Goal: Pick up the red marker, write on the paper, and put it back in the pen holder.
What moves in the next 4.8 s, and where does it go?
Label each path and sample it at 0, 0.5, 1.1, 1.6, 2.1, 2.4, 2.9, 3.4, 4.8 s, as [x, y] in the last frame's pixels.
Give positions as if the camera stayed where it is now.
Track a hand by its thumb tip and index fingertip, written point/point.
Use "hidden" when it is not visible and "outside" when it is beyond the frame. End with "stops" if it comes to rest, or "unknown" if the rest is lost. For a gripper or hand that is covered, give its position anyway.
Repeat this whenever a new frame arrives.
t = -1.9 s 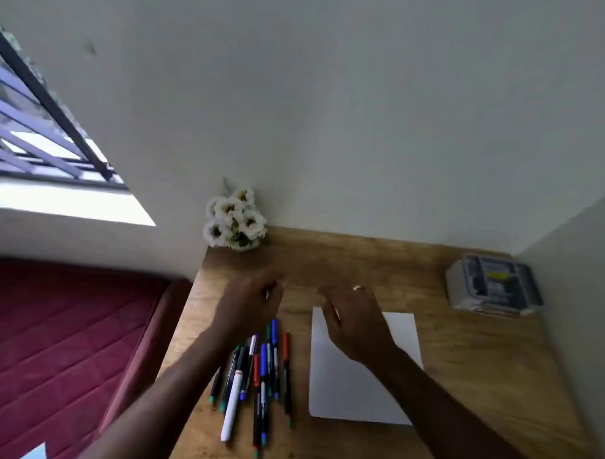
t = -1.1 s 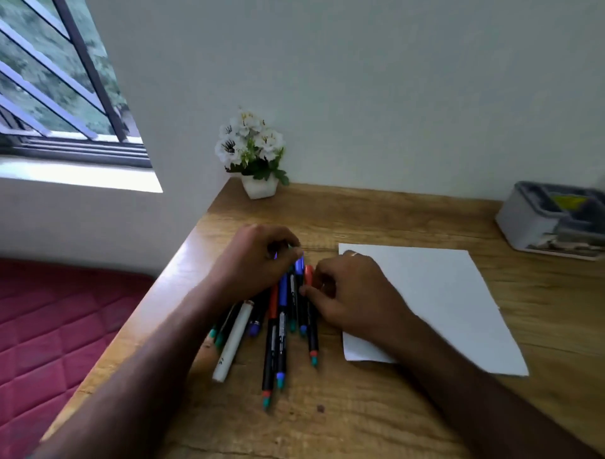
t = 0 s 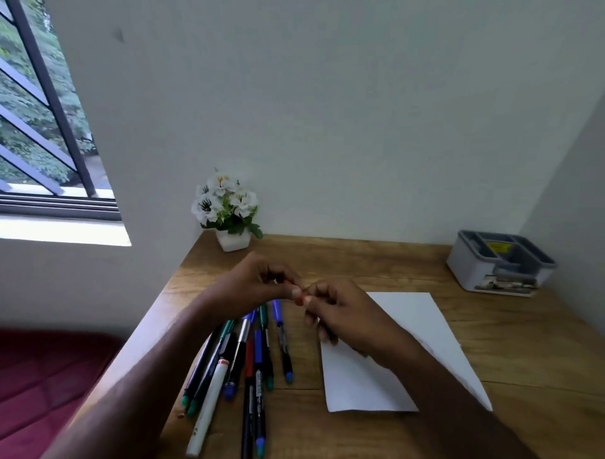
red marker: [320, 317] [330, 305] [354, 336] [382, 342] [366, 319] [358, 317] [350, 317] [346, 318] [352, 318]
red marker cap: [304, 298] [310, 297] [307, 291] [315, 306] [322, 312] [316, 311] stops
white sheet of paper: [397, 348] [397, 348] [397, 348] [394, 373] stops
left hand: [298, 290]/[303, 288] [302, 292]/[310, 292] [306, 292]/[309, 284] [318, 325]/[322, 320] [315, 322]/[324, 316] [306, 325]/[317, 311] stops
right hand: [304, 295]/[297, 309] [325, 305]/[312, 302] [326, 324]/[329, 326] [356, 319]/[337, 320] [327, 317]/[332, 328] [322, 321]/[325, 332] [314, 321]/[326, 333] [316, 322]/[326, 332] [317, 320]/[332, 330]

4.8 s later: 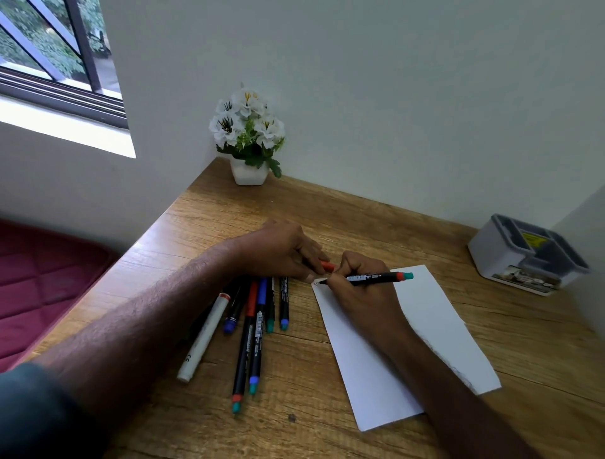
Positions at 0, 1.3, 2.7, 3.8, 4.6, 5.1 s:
red marker: [368, 279] [369, 276] [385, 271] [390, 262] [382, 262] [409, 213]
red marker cap: [327, 266] [326, 266] [326, 265] [331, 234] [338, 246] hidden
left hand: [316, 275]/[328, 267] [315, 276]/[328, 267] [317, 276]/[328, 268] [326, 237]/[341, 235] [328, 247]/[336, 241] [364, 246]/[365, 242]
right hand: [328, 274]/[344, 288] [333, 271]/[346, 285] [344, 262]/[353, 277] [369, 250]/[367, 256] [347, 253]/[350, 254] [413, 236]/[401, 224]

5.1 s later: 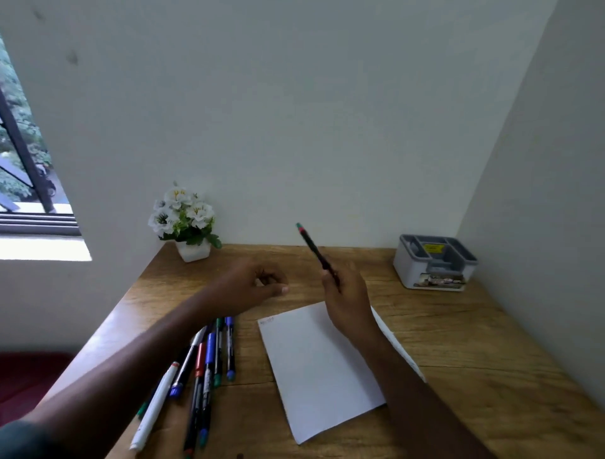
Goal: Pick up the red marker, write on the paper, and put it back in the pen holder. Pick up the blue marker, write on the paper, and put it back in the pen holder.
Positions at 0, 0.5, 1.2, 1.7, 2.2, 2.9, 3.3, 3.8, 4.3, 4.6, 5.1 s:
red marker: [319, 254] [440, 240] [429, 242] [433, 250] stops
blue marker: [231, 347] [231, 347] [231, 347] [231, 347] [229, 338] [284, 286] [307, 291] [325, 316] [319, 303] [317, 304] [313, 306]
blue marker cap: [230, 322] [230, 322] [230, 322] [230, 322] [227, 320] [259, 301] [268, 308] [253, 295] [258, 306] [260, 312] [261, 312]
left hand: [287, 289]/[287, 286] [384, 269]/[380, 273] [372, 267]/[371, 271] [242, 305]/[242, 309] [210, 329]/[212, 333] [252, 309]/[260, 317] [272, 316]/[286, 319] [267, 309]/[267, 301] [274, 309]/[273, 305] [272, 321]/[274, 299] [272, 322]/[274, 299]
right hand: [326, 271]/[316, 263] [463, 234]/[456, 230] [429, 243]/[430, 238] [255, 322]/[258, 324] [223, 352]/[231, 339] [270, 297]/[265, 295] [300, 285]/[281, 296] [300, 311]/[292, 318] [293, 313]/[298, 321] [291, 314]/[295, 322] [287, 313]/[292, 322]

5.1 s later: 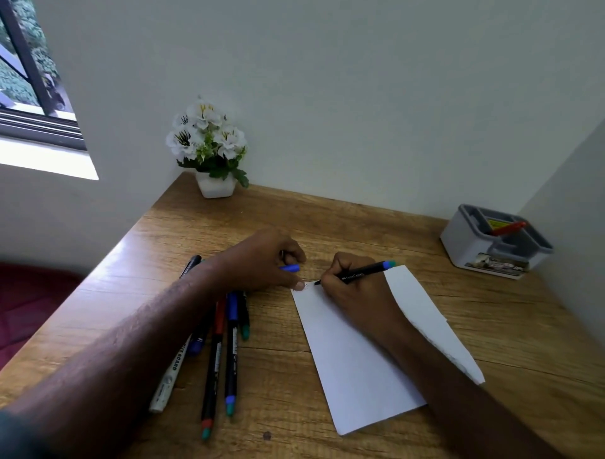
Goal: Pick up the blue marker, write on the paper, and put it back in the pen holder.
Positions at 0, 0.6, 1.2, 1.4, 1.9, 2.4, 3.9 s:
blue marker: [357, 273] [358, 272] [361, 272] [364, 270] [364, 271] [364, 270] [381, 263]
right hand: [324, 276]/[331, 288] [326, 273]/[333, 287] [328, 274]/[337, 287] [328, 273]/[337, 286] [329, 273]/[339, 285] [331, 271]/[340, 283] [343, 264]/[347, 273]

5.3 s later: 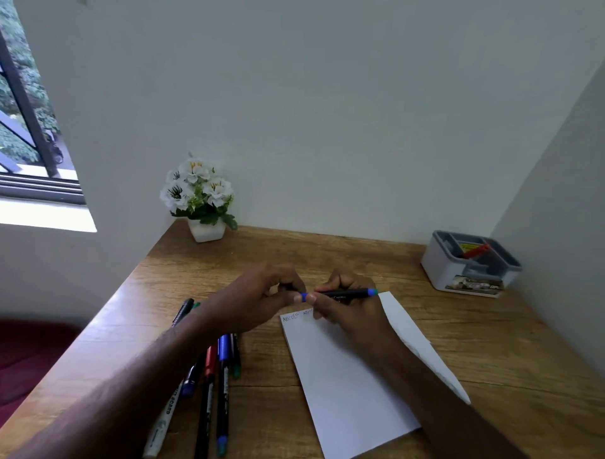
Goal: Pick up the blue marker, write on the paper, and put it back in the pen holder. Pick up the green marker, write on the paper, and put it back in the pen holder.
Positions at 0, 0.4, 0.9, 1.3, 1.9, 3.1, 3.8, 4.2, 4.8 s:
blue marker: [340, 294] [355, 258] [463, 230] [474, 241] [468, 250] stops
blue marker cap: [302, 297] [325, 276] [495, 227] [484, 228] [475, 247] stops
green marker: hidden hidden hidden hidden hidden [255, 291] [356, 280] [355, 280] [368, 298]
green marker cap: hidden hidden hidden hidden hidden [238, 281] [321, 286] [298, 288] [289, 307]
left hand: [299, 295]/[304, 300] [315, 286]/[314, 286] [396, 267]/[389, 270] [423, 266]/[417, 266] [361, 269]/[359, 273] [222, 300]/[230, 273] [320, 290]/[331, 292] [296, 292]/[312, 291] [299, 319]/[302, 297]
right hand: [309, 298]/[316, 300] [342, 269]/[331, 262] [477, 224]/[478, 219] [475, 241]/[474, 235] [407, 248]/[402, 246] [250, 298]/[257, 297] [329, 271]/[333, 289] [335, 270]/[340, 287] [339, 305]/[341, 315]

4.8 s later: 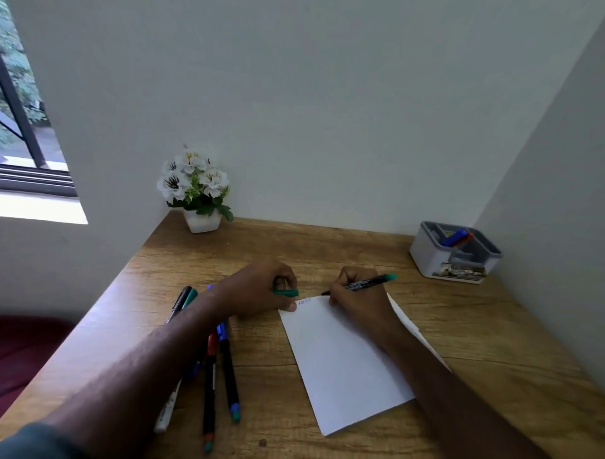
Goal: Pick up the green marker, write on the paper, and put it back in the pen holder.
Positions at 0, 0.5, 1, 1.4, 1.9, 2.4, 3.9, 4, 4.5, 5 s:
right hand: [334, 291]/[336, 300] [330, 291]/[335, 300] [328, 290]/[335, 299] [329, 290]/[336, 300] [329, 291]/[336, 299] [329, 289]/[340, 298] [336, 287]/[349, 295] stops

